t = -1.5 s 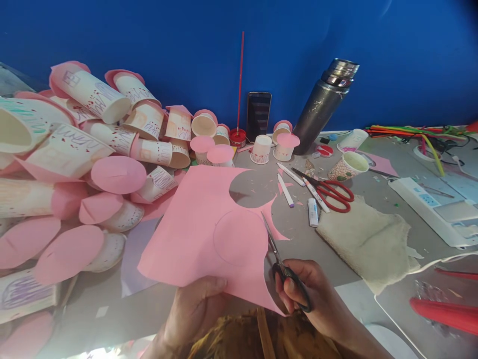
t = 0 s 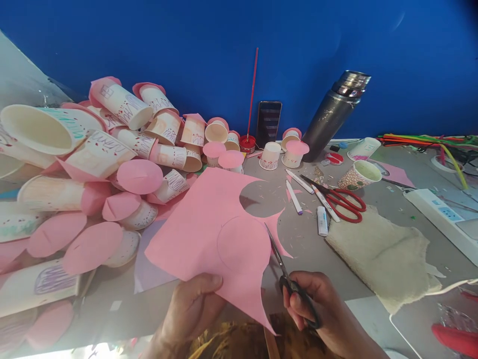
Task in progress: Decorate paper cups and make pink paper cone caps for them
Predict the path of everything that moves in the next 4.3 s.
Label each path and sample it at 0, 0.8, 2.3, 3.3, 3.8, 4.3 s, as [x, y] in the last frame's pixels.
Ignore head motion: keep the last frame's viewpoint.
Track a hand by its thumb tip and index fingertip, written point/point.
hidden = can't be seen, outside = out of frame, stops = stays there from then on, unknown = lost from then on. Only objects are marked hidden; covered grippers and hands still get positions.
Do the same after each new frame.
pink paper sheet: [217, 234] [213, 235] hidden [213, 242] [216, 243] [218, 244]
black-handled scissors: [288, 280] [288, 285] [289, 284] [290, 288] stops
right hand: [289, 292]/[288, 312] [287, 299]/[291, 317] [291, 304]/[289, 317] [286, 313]/[293, 324] stops

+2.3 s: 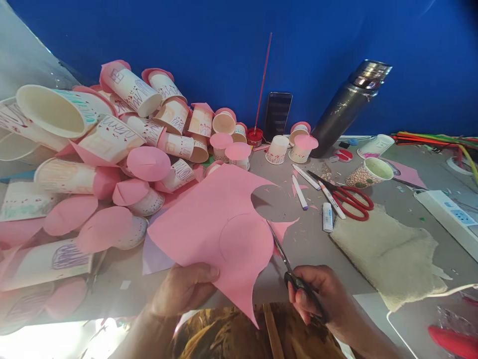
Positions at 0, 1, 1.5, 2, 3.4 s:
right hand: [294, 293]/[289, 306] [289, 301]/[294, 312] [290, 302]/[294, 313] [288, 303]/[293, 312] [295, 300]/[294, 318]

